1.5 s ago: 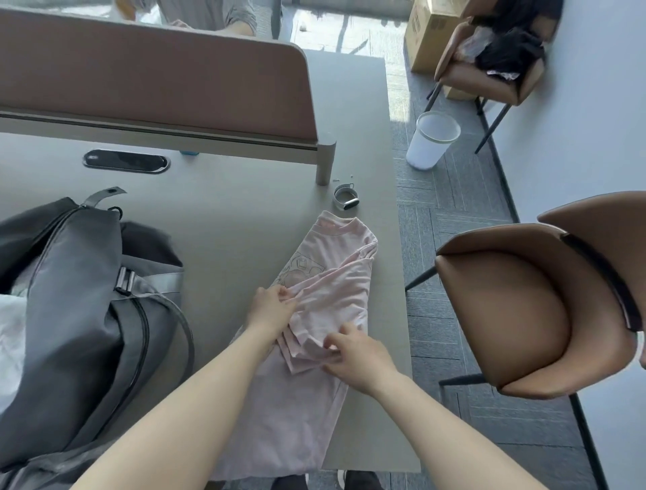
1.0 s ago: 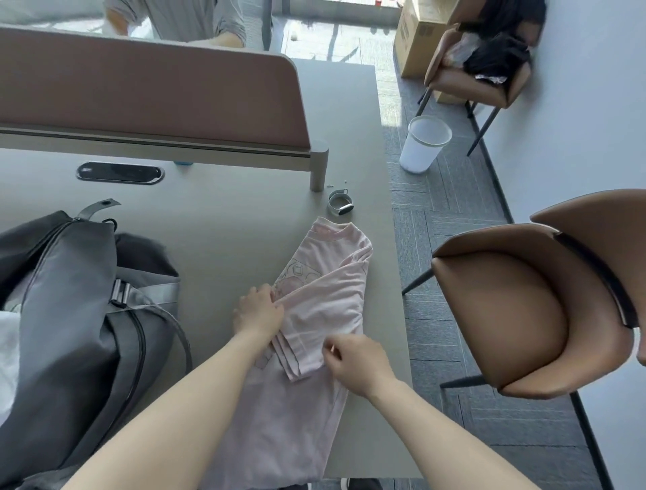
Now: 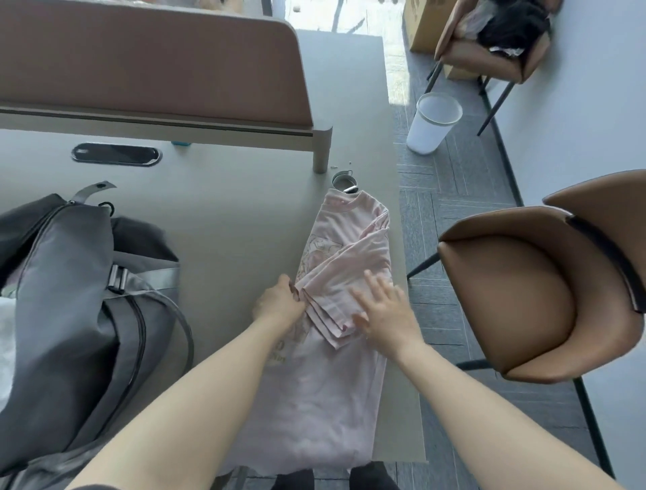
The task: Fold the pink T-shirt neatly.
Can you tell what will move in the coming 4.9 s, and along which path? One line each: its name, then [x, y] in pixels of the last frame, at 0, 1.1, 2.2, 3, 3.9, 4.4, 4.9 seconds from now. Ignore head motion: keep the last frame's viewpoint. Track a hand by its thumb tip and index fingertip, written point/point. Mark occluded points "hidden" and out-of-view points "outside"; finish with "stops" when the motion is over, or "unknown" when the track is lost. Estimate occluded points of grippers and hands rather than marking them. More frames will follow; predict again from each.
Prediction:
pink T-shirt: [329, 331] [340, 389] [323, 401] [323, 395] [330, 340] [335, 332] [338, 330]
left hand: [301, 297]/[289, 289] [272, 445]/[265, 450] [245, 456]/[253, 437] [227, 445]/[232, 457] [266, 390]/[264, 369] [273, 379]/[262, 385] [280, 378]/[260, 391]
right hand: [354, 311]/[350, 288] [392, 452]/[408, 469] outside [343, 472]/[336, 478] [353, 418]/[368, 403] [359, 376]/[363, 374] [360, 376]/[372, 358]

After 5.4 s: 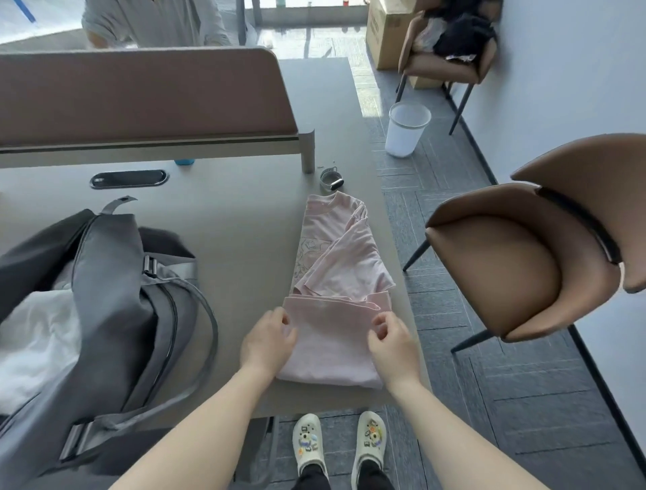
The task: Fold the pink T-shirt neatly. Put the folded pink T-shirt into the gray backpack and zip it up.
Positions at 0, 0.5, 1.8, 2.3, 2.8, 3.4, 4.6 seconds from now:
pink T-shirt: [336, 298] [337, 292] [339, 274] [338, 295] [338, 306] [303, 320] outside
left hand: [294, 325]/[285, 323] [293, 359]/[299, 347] [299, 243]/[298, 249] [291, 283]/[280, 276] [302, 330]/[301, 336] [256, 316]/[252, 324] outside
right hand: [373, 332]/[371, 325] [366, 373]/[366, 371] [360, 242]/[364, 236] [359, 282]/[374, 266] [351, 280]/[356, 271] [326, 284]/[323, 275] [25, 332]/[44, 288]

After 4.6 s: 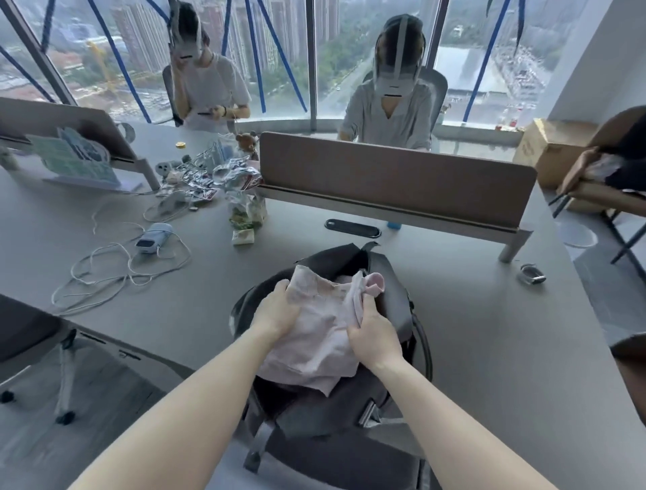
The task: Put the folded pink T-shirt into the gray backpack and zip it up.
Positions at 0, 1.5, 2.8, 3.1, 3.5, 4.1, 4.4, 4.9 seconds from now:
pink T-shirt: [318, 328] [333, 332] [336, 333] [334, 321] [320, 327] [311, 325] [328, 316] [376, 330]
gray backpack: [323, 349] [327, 346] [333, 343] [332, 341] [328, 337] [333, 340] [343, 336] [341, 341]
left hand: [298, 301]/[292, 285] [327, 369]/[347, 315] [341, 360]/[359, 312] [330, 368]/[355, 332] [279, 312]/[285, 306] [255, 307]/[257, 308] [249, 272]/[247, 283] [287, 313]/[297, 309]
right hand: [364, 315]/[373, 289] [364, 278]/[359, 278] [391, 355]/[389, 352] [389, 337]/[389, 340] [365, 340]/[363, 343] [304, 349]/[297, 324] [296, 341]/[305, 323] [345, 363]/[365, 354]

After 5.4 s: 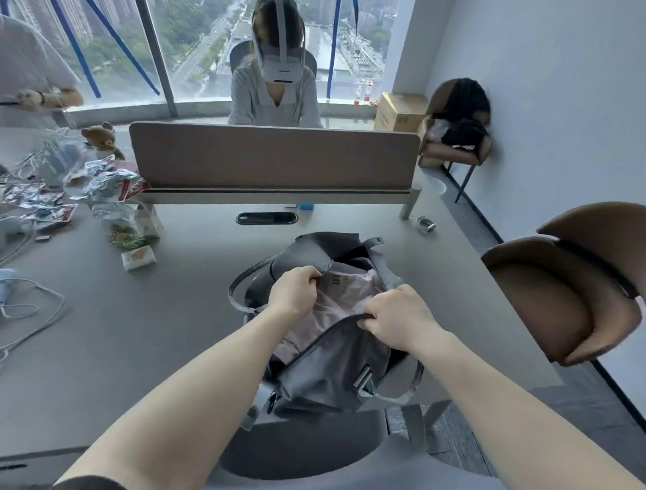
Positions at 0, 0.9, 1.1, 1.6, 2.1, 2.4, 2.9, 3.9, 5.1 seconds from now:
gray backpack: [328, 328] [324, 328] [319, 330] [311, 353] [306, 355] [304, 358] [304, 361] [324, 346] [345, 314]
left hand: [310, 277]/[321, 274] [431, 269]/[410, 274] [438, 268]/[415, 267] [420, 269]/[415, 254] [431, 234]/[422, 227] [428, 236]/[421, 232] [422, 238]/[421, 237] [410, 228]/[410, 231] [353, 268]/[357, 272]
right hand: [358, 316]/[366, 316] [447, 273]/[434, 272] [451, 268]/[436, 264] [418, 254]/[403, 252] [427, 235]/[429, 238] [428, 235]/[424, 235] [429, 238]/[426, 234] [416, 241]/[405, 238] [406, 239]/[406, 241]

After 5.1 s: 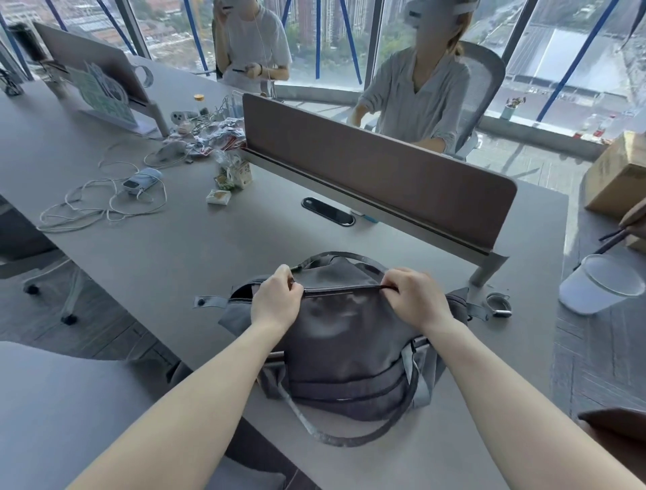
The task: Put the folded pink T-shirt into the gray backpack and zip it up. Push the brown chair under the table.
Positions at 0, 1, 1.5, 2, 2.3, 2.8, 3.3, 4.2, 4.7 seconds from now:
brown chair: [618, 432] [618, 432] [618, 432] [618, 432] [618, 432] [618, 432] [618, 432] outside outside
left hand: [293, 282]/[289, 287] [206, 301]/[208, 303] [252, 298]/[259, 288] [482, 445]/[497, 430] outside outside outside outside outside
right hand: [388, 292]/[386, 293] [322, 295]/[326, 298] [332, 316]/[331, 310] [531, 487]/[525, 469] outside outside outside outside outside

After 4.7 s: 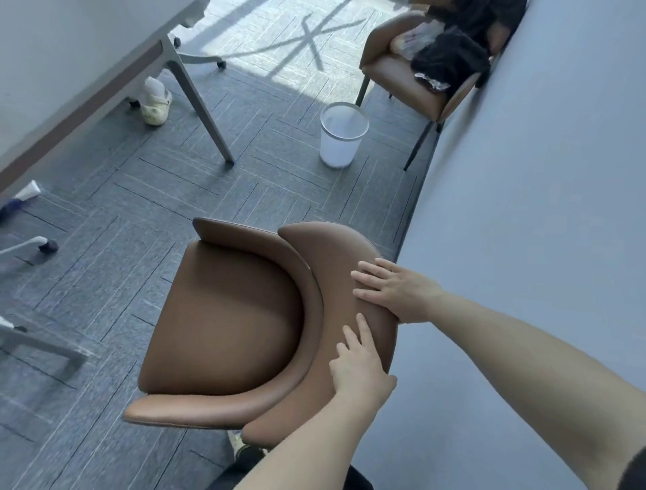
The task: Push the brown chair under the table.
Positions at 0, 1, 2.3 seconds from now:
brown chair: [273, 328] [180, 277] [120, 202]
left hand: [395, 372]/[357, 313] [221, 316]/[213, 255] [62, 192]/[57, 154]
right hand: [390, 317]/[358, 289] [250, 262]/[229, 240] [98, 166]/[88, 143]

